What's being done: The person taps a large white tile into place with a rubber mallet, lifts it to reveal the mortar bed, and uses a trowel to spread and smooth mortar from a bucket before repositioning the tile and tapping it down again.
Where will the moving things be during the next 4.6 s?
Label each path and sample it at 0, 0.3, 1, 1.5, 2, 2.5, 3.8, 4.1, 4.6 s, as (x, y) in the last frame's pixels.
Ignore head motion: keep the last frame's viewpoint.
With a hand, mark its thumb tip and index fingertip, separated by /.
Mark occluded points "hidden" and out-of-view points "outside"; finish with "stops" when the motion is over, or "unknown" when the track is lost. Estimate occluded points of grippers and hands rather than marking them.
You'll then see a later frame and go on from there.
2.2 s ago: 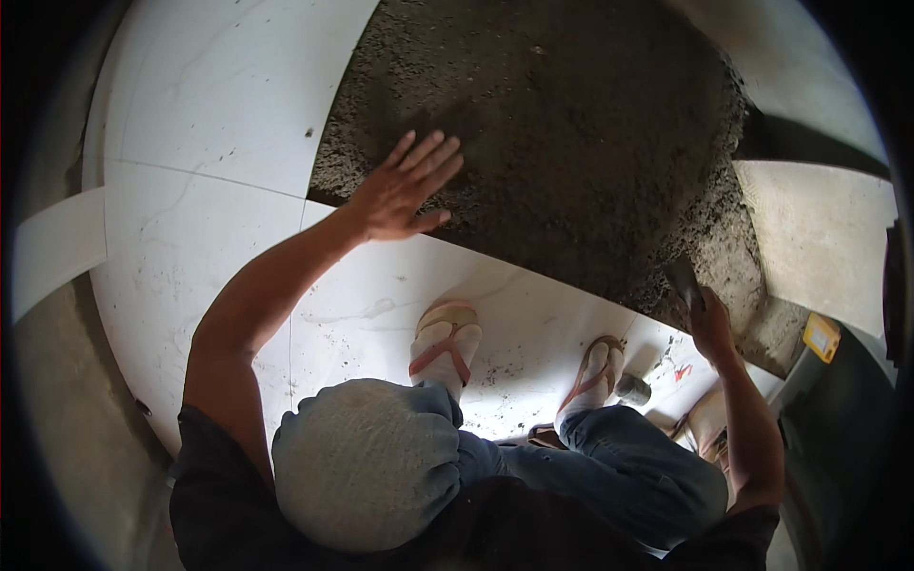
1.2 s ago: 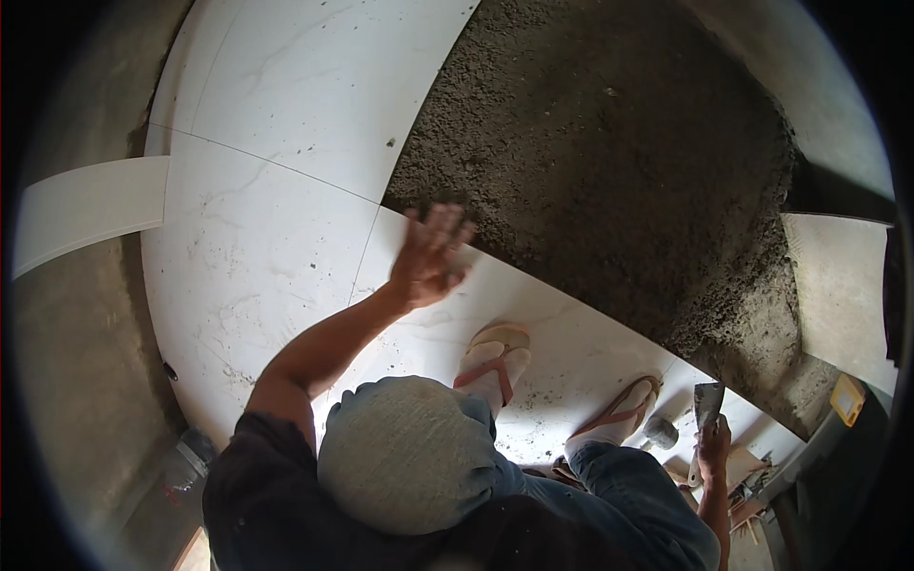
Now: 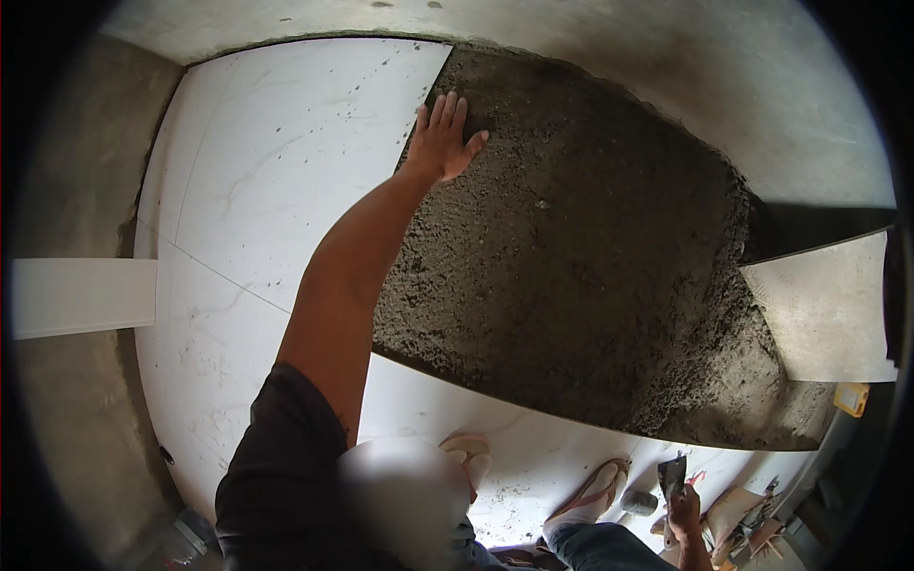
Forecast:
small putty knife: (674, 482) (672, 491) (679, 321) (486, 54) (568, 81) (496, 62) (664, 133) (753, 205) (726, 179)
left hand: (484, 135)/(462, 100) (483, 108)/(456, 79) (381, 131)/(352, 114) (331, 168)/(301, 164) unknown
right hand: (675, 494)/(674, 495) (675, 502)/(673, 502) (694, 349)/(688, 345) (534, 62)/(506, 51) (594, 91)/(578, 84) (524, 75)/(519, 70) (684, 154)/(680, 144) (760, 216)/(755, 205) (750, 211)/(750, 206)

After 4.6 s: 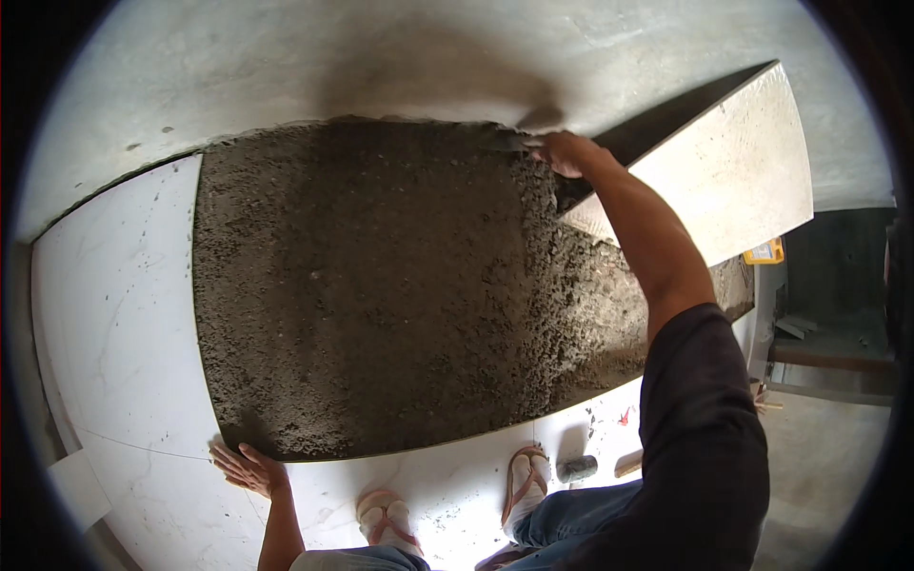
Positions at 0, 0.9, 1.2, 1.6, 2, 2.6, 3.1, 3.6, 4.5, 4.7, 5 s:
small putty knife: (517, 141) (382, 173) (563, 230) (614, 339) (607, 351) (596, 329) (567, 336) (486, 272) (571, 360) (589, 360) (593, 346)
left hand: (240, 444)/(213, 445) (249, 439)/(220, 442) (249, 432)/(218, 431) (310, 303)/(298, 281) (306, 274)/(298, 268) (587, 442)/(581, 425) (327, 567)/(355, 562) outside (367, 284)/(377, 265) (309, 265)/(305, 246) (340, 276)/(318, 240)
right hand: (553, 159)/(554, 154) (384, 182)/(384, 194) (562, 247)/(571, 241) (617, 365)/(619, 361) (606, 376)/(606, 370) (597, 346)/(590, 343) (567, 348)/(558, 349) (505, 293)/(500, 291) (577, 369)/(573, 378) (592, 372)/(587, 378) (597, 359)/(592, 362)

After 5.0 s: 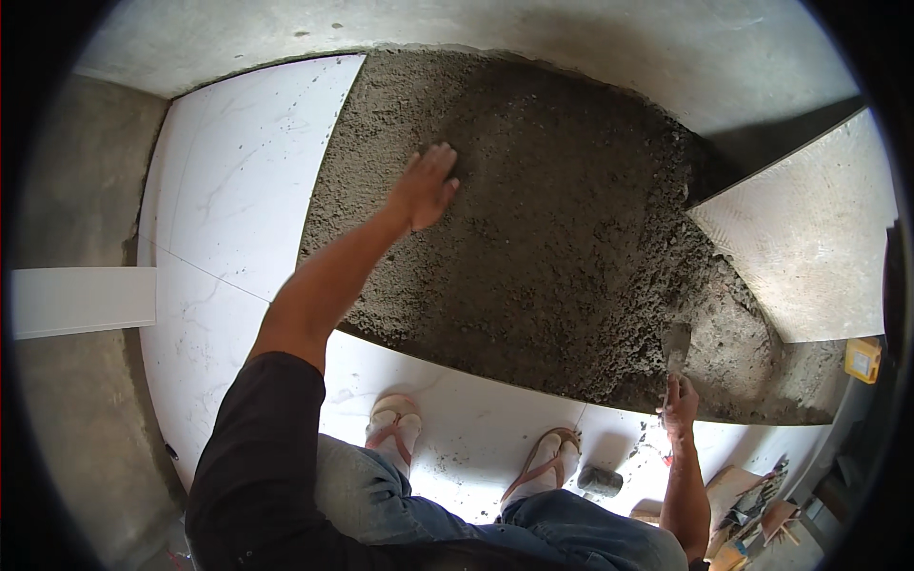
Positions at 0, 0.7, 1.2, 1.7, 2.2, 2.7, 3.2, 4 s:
small putty knife: (676, 357) (716, 360) (715, 362) (730, 382) stops
long rectangular float trowel: (757, 492) (757, 492) (757, 492) (757, 492) (757, 492) (757, 492) (756, 489) (541, 372)
rounded trowel with wooden handle: (725, 534) (725, 534) (725, 534) (725, 534) (725, 534) (725, 534) (730, 525) (736, 512)
dark brown rag: hidden hidden hidden (575, 536) (550, 544) (572, 550) stops
left hand: (459, 185)/(450, 150) (485, 317)/(485, 276) (334, 465)/(342, 464) (264, 468)/(257, 433) (488, 480)/(525, 456) unknown
right hand: (674, 375)/(668, 378) (709, 367)/(700, 371) (696, 381)/(703, 374) (715, 407)/(727, 409) (568, 539)/(573, 539) (586, 522)/(596, 517) (762, 488)/(761, 494) (723, 518)/(718, 527)

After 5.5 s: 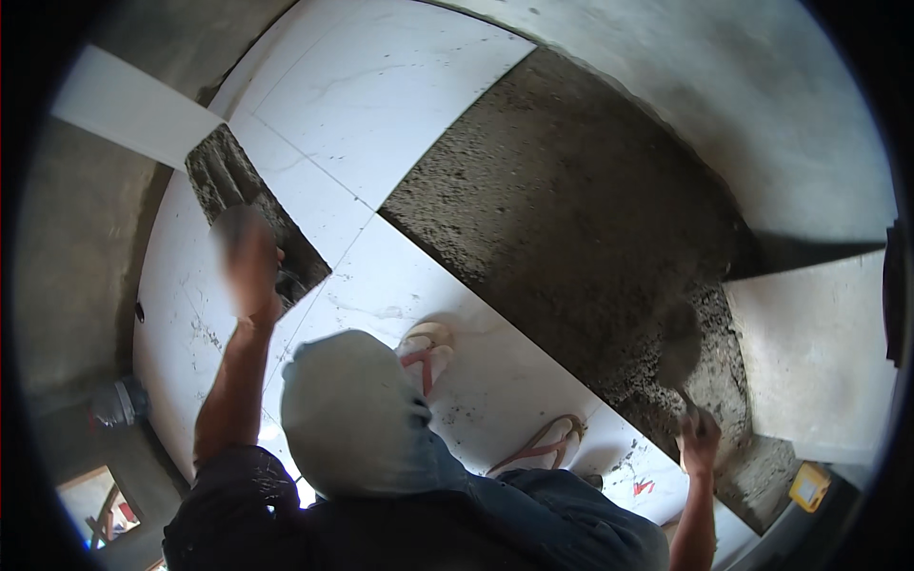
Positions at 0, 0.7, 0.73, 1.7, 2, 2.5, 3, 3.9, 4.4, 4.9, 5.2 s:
long rectangular float trowel: (257, 217) (270, 232) (275, 225) (533, 261) (507, 242) (461, 247) (485, 260) (443, 238) (449, 239) (449, 233) (441, 224)
rounded trowel with wooden handle: (680, 364) (517, 192) (549, 200) hidden hidden hidden hidden hidden hidden hidden hidden
left hand: (255, 223)/(259, 226) (282, 242)/(285, 246) (285, 235)/(288, 239) (525, 284)/(531, 297) (516, 322)/(521, 291) (461, 411)/(471, 408) stops
right hand: (682, 417)/(688, 415) (567, 258)/(585, 245) (591, 266)/(611, 258) (691, 444)/(697, 430) (511, 260)/(533, 265) (464, 267)/(487, 259) (494, 279)/(516, 270) (451, 264)/(470, 260) (455, 264)/(476, 259) (452, 258)/(471, 254) (455, 251)/(473, 248)

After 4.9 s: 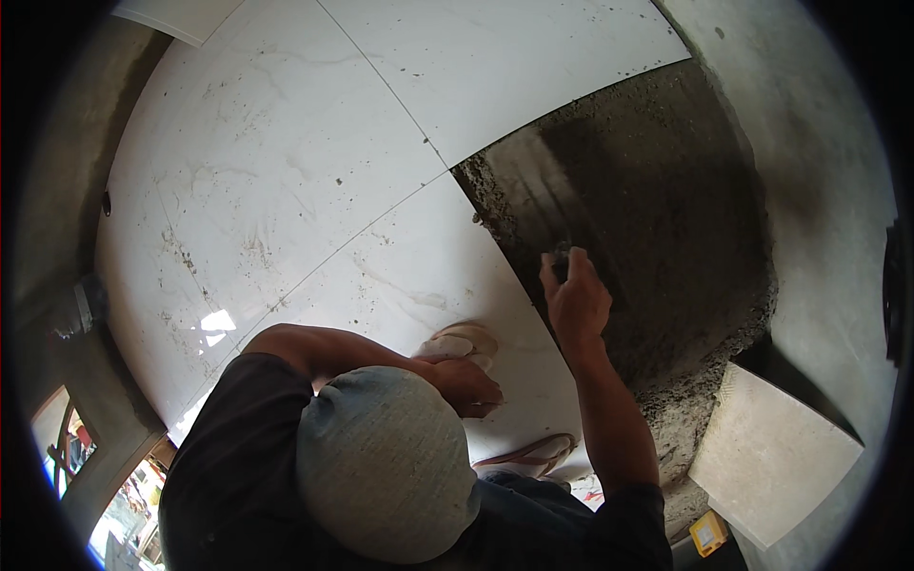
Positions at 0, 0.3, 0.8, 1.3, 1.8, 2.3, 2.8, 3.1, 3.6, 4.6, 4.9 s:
long rectangular float trowel: (547, 228) (538, 212) (584, 200) (551, 218) (600, 310) (577, 235) (590, 293) (577, 303) (578, 325) (591, 348) (676, 244)
left hand: (486, 410)/(490, 405) (484, 410)/(493, 406) (484, 410)/(487, 406) (478, 275)/(463, 232) (525, 313)/(516, 258) (484, 241)/(474, 197) (520, 354)/(545, 327) (500, 375)/(520, 360) (498, 401)/(530, 393) (478, 383)/(487, 378) (480, 387)/(487, 382)
right hand: (542, 260)/(565, 267) (545, 251)/(567, 258) (571, 238)/(593, 244) (548, 255)/(572, 258) (606, 334)/(625, 322) (584, 269)/(606, 264) (591, 329)/(611, 322) (571, 335)/(591, 337) (576, 357)/(594, 355) (588, 376)/(606, 373) (660, 262)/(669, 270)

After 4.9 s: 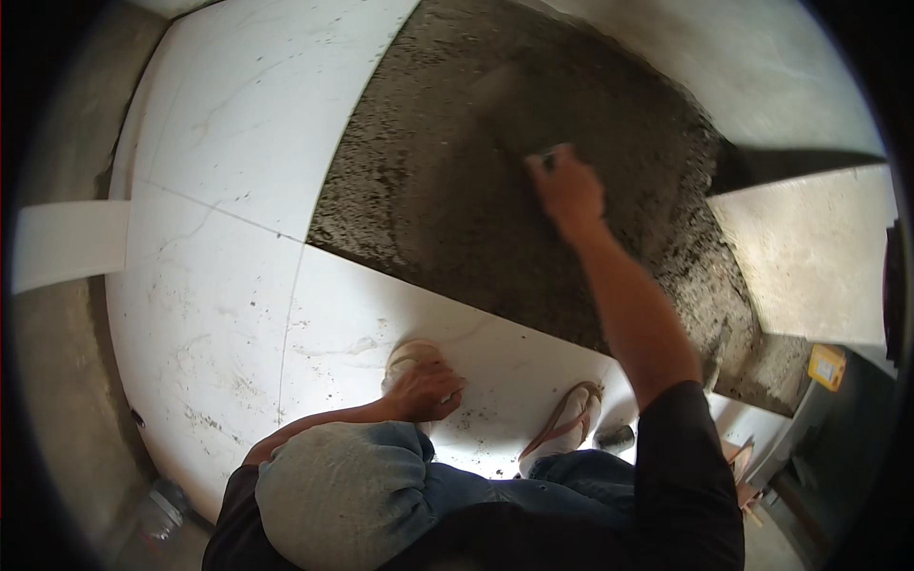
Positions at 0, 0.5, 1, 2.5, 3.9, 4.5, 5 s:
long rectangular float trowel: (528, 143) (447, 126) (440, 81) (697, 162) (619, 296) (586, 327) (608, 284)
left hand: (456, 392)/(460, 384) (459, 399)/(462, 394) (397, 299)/(389, 280) (352, 283)/(327, 257) (353, 308)/(353, 292) (400, 341)/(395, 323) (396, 341)/(390, 325)
right hand: (524, 171)/(547, 168) (434, 168)/(461, 163) (422, 107)/(455, 107) (677, 154)/(686, 168) (616, 327)/(621, 314) (589, 361)/(596, 349) (597, 318)/(604, 310)

